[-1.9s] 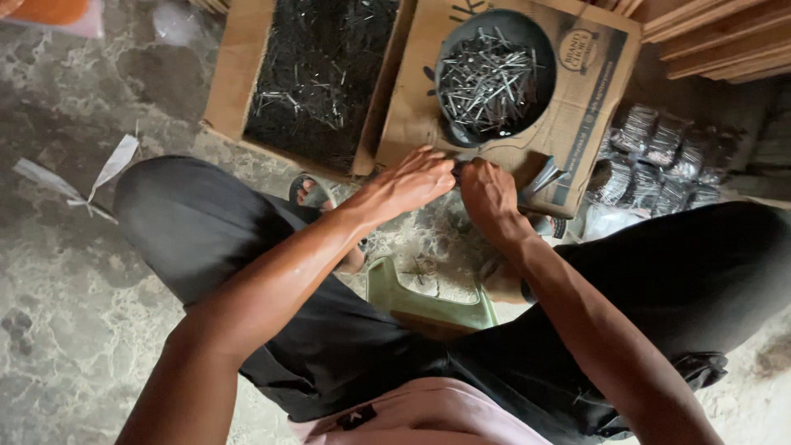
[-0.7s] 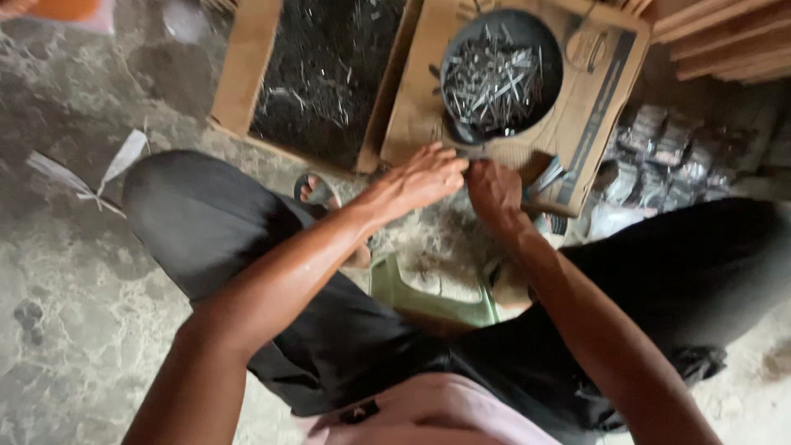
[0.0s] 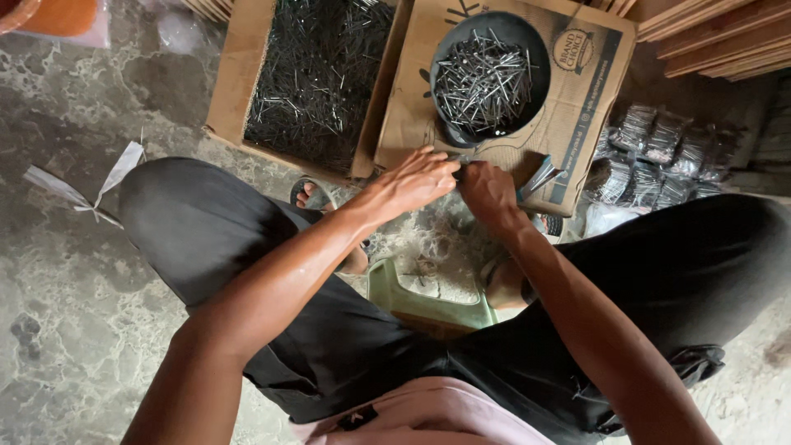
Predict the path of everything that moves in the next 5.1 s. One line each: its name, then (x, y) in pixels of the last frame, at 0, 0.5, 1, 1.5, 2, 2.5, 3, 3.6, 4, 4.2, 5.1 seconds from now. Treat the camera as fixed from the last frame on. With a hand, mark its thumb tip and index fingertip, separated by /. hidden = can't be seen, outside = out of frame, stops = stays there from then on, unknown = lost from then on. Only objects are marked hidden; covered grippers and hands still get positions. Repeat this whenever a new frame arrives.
left hand: (450, 187)/(441, 189) (448, 186)/(444, 183) (452, 191)/(448, 186) (441, 191)/(438, 185) (448, 190)/(434, 192) (445, 195)/(437, 192) (446, 192)/(436, 193) (443, 183)/(454, 174) (450, 191)/(452, 179) (444, 190)/(441, 187) (447, 189)/(439, 182)
right hand: (464, 177)/(472, 180) (470, 170)/(475, 175) (473, 172)/(476, 174) (482, 191)/(484, 199) (472, 196)/(471, 202) (473, 223)/(474, 204) (469, 128)/(493, 119) (494, 116)/(505, 121) (485, 137)/(493, 136) (466, 171)/(474, 160) (472, 180)/(489, 182)

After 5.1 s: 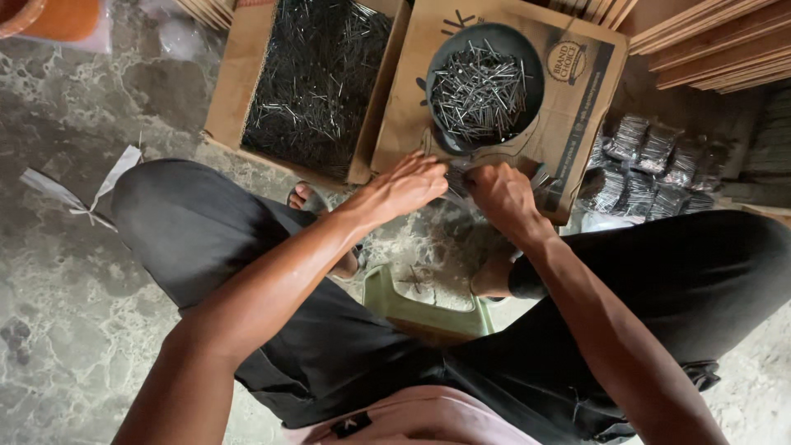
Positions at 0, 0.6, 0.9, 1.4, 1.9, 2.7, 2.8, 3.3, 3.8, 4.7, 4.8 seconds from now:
right hand: (466, 185)/(482, 188) (476, 180)/(482, 186) (469, 191)/(481, 197) (507, 109)/(504, 123) (502, 109)/(524, 107) (472, 185)/(478, 189) (470, 181)/(480, 188) (494, 135)/(513, 117) (513, 121)/(521, 123) (477, 185)/(482, 176) (471, 188)/(474, 184)

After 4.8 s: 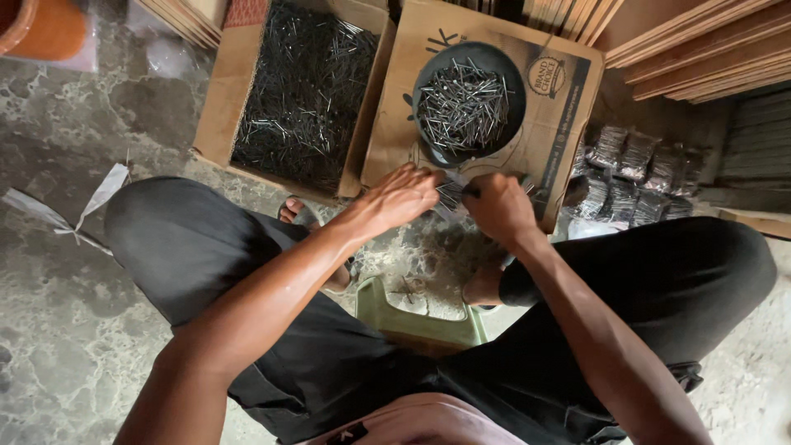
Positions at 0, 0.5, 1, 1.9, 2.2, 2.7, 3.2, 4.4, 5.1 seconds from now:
left hand: (430, 197)/(420, 201) (432, 199)/(427, 196) (437, 202)/(429, 199) (436, 198)/(440, 180) (432, 204)/(426, 203) (434, 202)/(427, 198) (429, 203)/(421, 201) stops
right hand: (460, 202)/(463, 197) (452, 188)/(465, 194) (452, 196)/(457, 199) (447, 187)/(464, 199) (478, 176)/(500, 172) (472, 133)/(478, 138) (476, 136)/(499, 140) (451, 197)/(456, 194) (448, 200)/(452, 189)

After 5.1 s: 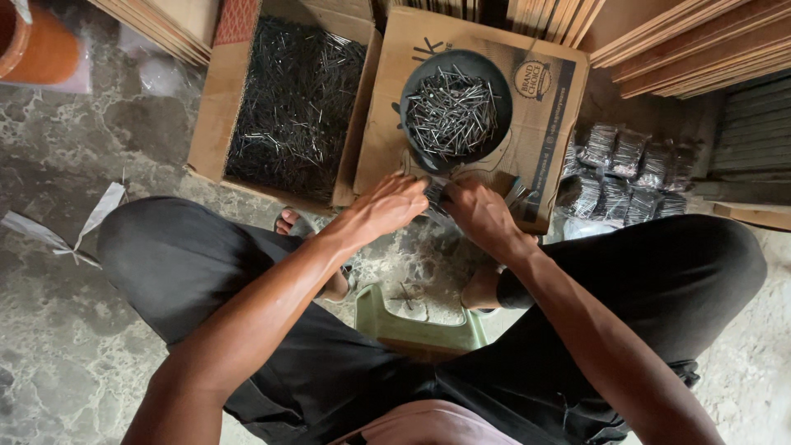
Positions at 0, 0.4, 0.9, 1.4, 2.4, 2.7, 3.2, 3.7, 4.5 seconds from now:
right hand: (440, 205)/(443, 194) (440, 201)/(442, 193) (450, 221)/(453, 225) (456, 224)/(456, 229) (464, 134)/(477, 124) (471, 125)/(489, 122) (485, 107)/(489, 100) (458, 101)/(464, 94) (454, 124)/(461, 106)

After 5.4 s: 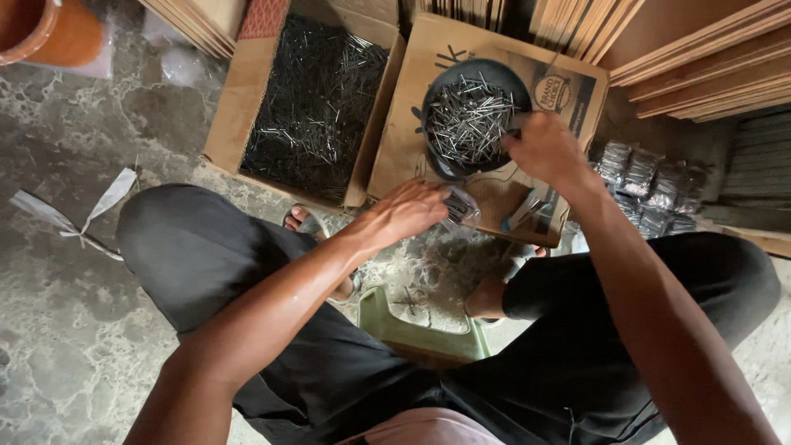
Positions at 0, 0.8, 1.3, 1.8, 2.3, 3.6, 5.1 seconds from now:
left hand: (447, 218)/(451, 201) (440, 208)/(431, 207) (439, 207)/(441, 195) (436, 209)/(432, 209) (437, 208)/(425, 213) (434, 224)/(426, 222) (428, 217)/(441, 207)
right hand: (492, 145)/(509, 145) (461, 216)/(472, 217) (460, 212)/(461, 205) (464, 215)/(465, 207) (460, 216)/(463, 209) (495, 152)/(512, 148) (456, 219)/(469, 222)

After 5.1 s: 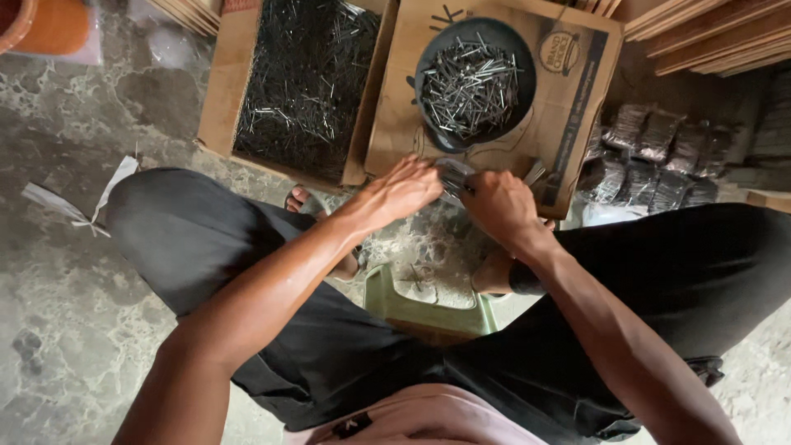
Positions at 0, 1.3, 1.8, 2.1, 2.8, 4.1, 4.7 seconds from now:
left hand: (430, 194)/(443, 182) (442, 196)/(432, 191) (443, 195)/(443, 180) (447, 193)/(451, 172) (439, 194)/(431, 188) (433, 192)/(426, 191) (435, 192)/(433, 189)
right hand: (456, 194)/(470, 197) (464, 183)/(471, 190) (470, 194)/(475, 201) (479, 122)/(480, 116) (479, 124)/(463, 124) (457, 187)/(461, 179) (457, 186)/(469, 191)

